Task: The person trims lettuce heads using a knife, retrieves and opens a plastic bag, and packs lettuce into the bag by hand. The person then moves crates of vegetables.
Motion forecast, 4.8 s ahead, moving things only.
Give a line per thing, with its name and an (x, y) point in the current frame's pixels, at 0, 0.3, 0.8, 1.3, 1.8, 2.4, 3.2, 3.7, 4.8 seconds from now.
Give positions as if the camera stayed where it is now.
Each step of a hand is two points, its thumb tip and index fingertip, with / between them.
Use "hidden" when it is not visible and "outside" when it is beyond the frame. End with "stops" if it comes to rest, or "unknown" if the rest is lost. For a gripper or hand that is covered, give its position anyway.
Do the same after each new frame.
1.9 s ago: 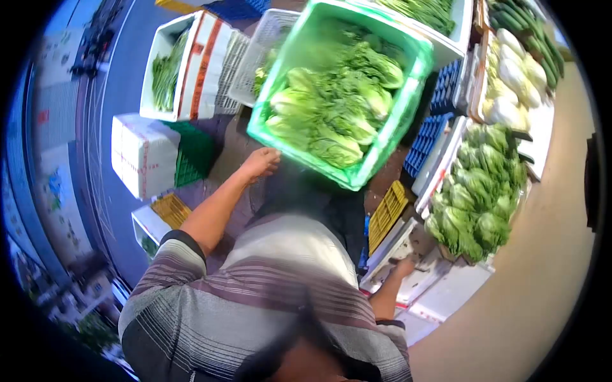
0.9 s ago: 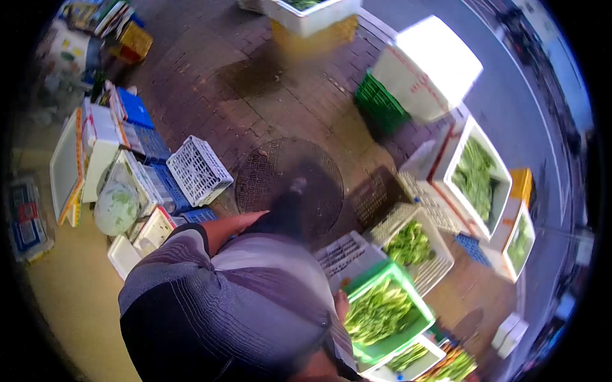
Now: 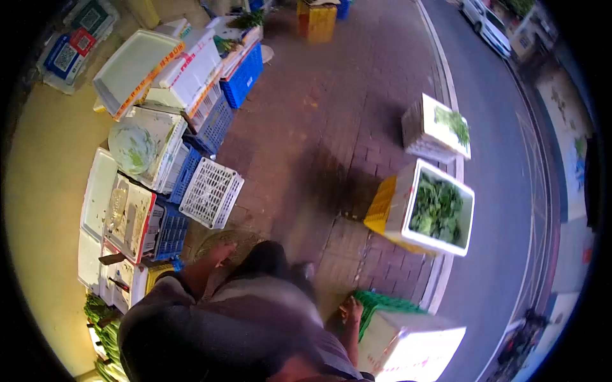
left hand: (232, 245)/(230, 248) (259, 224)/(256, 227) (258, 115)/(262, 120) (310, 88)/(307, 93) (317, 53)/(318, 57) (336, 26)/(336, 30) (350, 5)/(350, 9) outside outside
right hand: (350, 297)/(347, 301) (387, 216)/(384, 218) (370, 161)/(369, 166) (401, 84)/(401, 85) (394, 60)/(394, 63) (396, 28)/(395, 31) (377, 3)/(377, 5) outside outside

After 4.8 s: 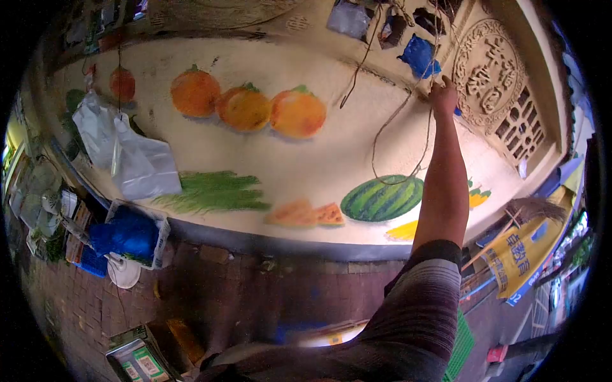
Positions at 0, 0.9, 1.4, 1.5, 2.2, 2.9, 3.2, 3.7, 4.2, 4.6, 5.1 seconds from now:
blue plastic bag: (420, 56) (473, 96) (394, 244) (345, 275) (165, 376) hidden hidden hidden hidden hidden hidden
left hand: (233, 315)/(228, 308) (245, 315)/(238, 304) (226, 358)/(217, 345) (225, 366)/(215, 351) outside unknown
right hand: (433, 82)/(441, 76) (498, 151)/(499, 145) (433, 262)/(424, 256) (386, 286)/(377, 281) (184, 352)/(183, 348) unknown

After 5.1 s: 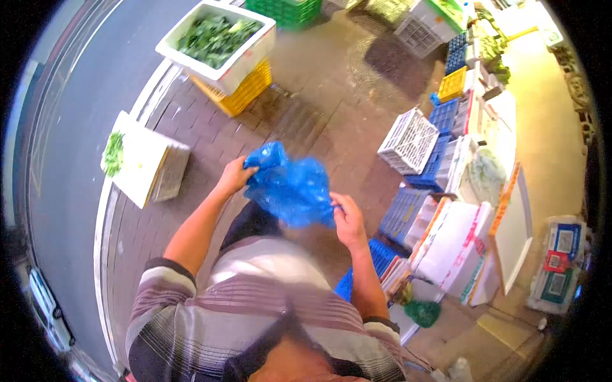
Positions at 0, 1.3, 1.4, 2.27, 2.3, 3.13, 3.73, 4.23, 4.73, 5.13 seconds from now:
blue plastic bag: (291, 187) (422, 33) (421, 29) (446, 17) (447, 17) (433, 14) (423, 11) outside outside outside
left hand: (257, 169)/(251, 165) (396, 10)/(397, 16) (395, 9)/(396, 16) (425, 22)/(419, 25) (424, 23)/(419, 25) unknown
right hand: (337, 207)/(332, 199) (449, 50)/(449, 51) (448, 44)/(449, 44) (457, 7)/(456, 6) (457, 6)/(457, 5) unknown

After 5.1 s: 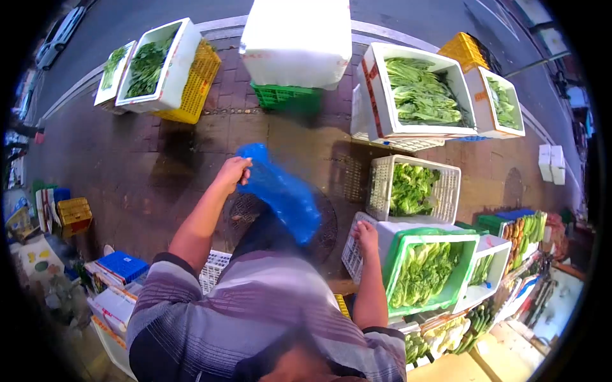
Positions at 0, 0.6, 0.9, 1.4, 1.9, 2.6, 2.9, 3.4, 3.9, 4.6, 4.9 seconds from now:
blue plastic bag: (282, 194) (260, 127) (274, 117) (323, 127) (301, 163) (280, 175) (279, 171) (279, 178) (288, 181) (279, 117) (292, 107)
white foam box of long leafy greens: (419, 93) (419, 93) (419, 93) (419, 93) (419, 100) (407, 110) (396, 122) (392, 123) stops
left hand: (250, 159)/(250, 167) (245, 107)/(244, 111) (266, 119)/(265, 123) (280, 134)/(280, 138) (247, 176)/(247, 180) (235, 174)/(237, 177) (242, 172)/(243, 174) (247, 201)/(250, 202) (256, 198)/(258, 200) (332, 113)/(319, 120) (331, 117)/(317, 117)
right hand: (358, 222)/(357, 221) (343, 180)/(343, 180) (346, 200)/(347, 200) (373, 181)/(377, 180) (386, 114)/(394, 112) (380, 143)/(388, 140) (367, 165)/(375, 161) (371, 175)/(377, 171) (371, 185)/(380, 177) (419, 158)/(428, 165) (424, 151)/(426, 154)

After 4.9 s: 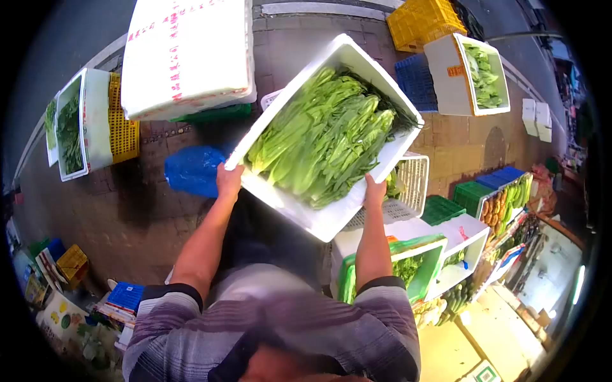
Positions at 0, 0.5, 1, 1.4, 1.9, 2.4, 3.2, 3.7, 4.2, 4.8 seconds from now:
blue plastic bag: (195, 170) (209, 149) (222, 118) (226, 115) (256, 136) (254, 141) (248, 160) (247, 169) (255, 223) (254, 262)
white foam box of long leafy greens: (325, 137) (336, 128) (350, 118) (348, 119) (329, 134) (318, 133) (307, 122) (297, 125) (310, 161) (307, 191)
left hand: (242, 166)/(229, 165) (251, 150)/(242, 146) (271, 100)/(255, 99) (277, 101)/(257, 98) (280, 100)/(276, 95) (277, 101)/(271, 100) (260, 122)/(254, 126) (245, 137)/(240, 141) (254, 208)/(248, 206) (256, 247)/(251, 246)
right hand: (369, 175)/(374, 175) (378, 174)/(380, 172) (387, 163)/(387, 162) (344, 188)/(336, 182) (308, 173)/(304, 167) (302, 171)/(299, 164) (308, 176)/(306, 169) (314, 181)/(313, 177) (323, 208)/(321, 204) (314, 234)/(311, 231)

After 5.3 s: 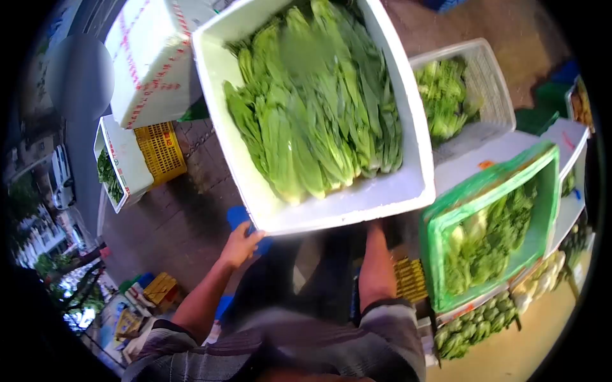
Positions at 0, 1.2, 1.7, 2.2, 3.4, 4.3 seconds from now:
blue plastic bag: (241, 222) (152, 309) (207, 344) (381, 352) (336, 314) (315, 309)
white foam box of long leafy greens: (314, 110) (332, 93) stops
green lettuce head: hidden hidden (483, 248) (483, 248) (495, 236) (505, 234)
right hand: (380, 193)/(379, 193) (310, 277)/(316, 268) (334, 326)/(352, 292) (484, 285)/(486, 280) (507, 268)/(510, 269) (522, 260)/(522, 266)

